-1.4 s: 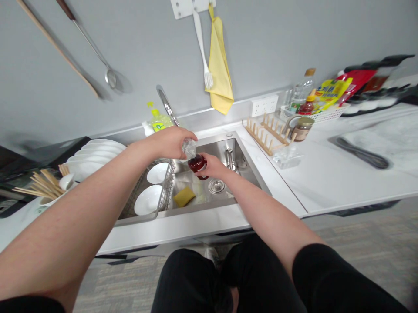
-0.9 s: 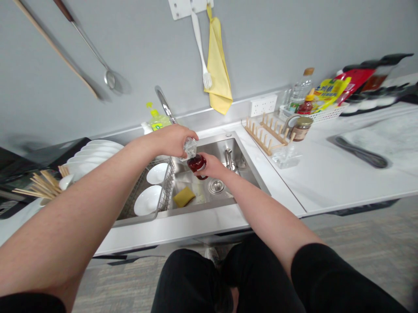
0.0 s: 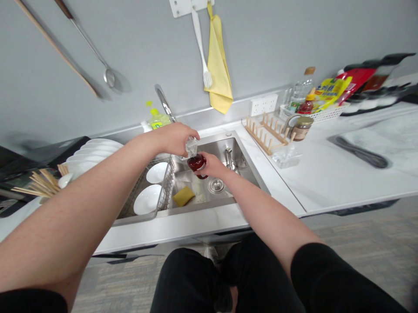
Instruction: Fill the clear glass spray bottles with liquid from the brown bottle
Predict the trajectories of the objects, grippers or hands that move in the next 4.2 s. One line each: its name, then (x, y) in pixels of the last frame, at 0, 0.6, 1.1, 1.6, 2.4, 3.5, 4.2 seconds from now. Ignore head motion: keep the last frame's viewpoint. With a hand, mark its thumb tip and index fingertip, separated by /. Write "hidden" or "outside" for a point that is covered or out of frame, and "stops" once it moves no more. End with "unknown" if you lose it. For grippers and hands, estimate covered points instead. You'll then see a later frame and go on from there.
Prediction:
clear glass spray bottle: (191, 147) (183, 153) (175, 163) (167, 168) (159, 207) (159, 208) (153, 238)
brown bottle: (197, 164) (197, 166) (197, 168) (198, 165) (217, 205) (216, 213) (216, 213)
left hand: (186, 155)/(200, 140) (183, 160)/(189, 145) (179, 169)/(173, 151) (166, 173)/(162, 156) (156, 217)/(153, 196) (157, 217)/(152, 196) (150, 255)/(144, 225)
right hand: (194, 174)/(194, 157) (194, 176)/(192, 159) (193, 178)/(192, 160) (194, 176)/(196, 158) (211, 221)/(216, 183) (235, 245)/(242, 223) outside/(198, 307)

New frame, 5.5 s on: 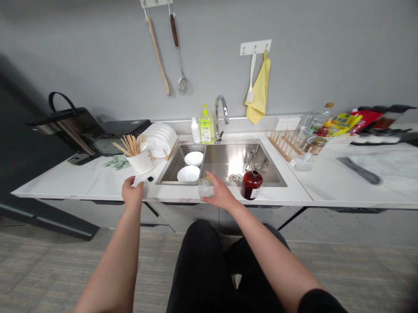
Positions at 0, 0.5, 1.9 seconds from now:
white spray nozzle with tube: hidden (138, 182) (192, 174)
left hand: (142, 182)/(135, 179) (145, 182)/(139, 180) (196, 178)/(194, 171)

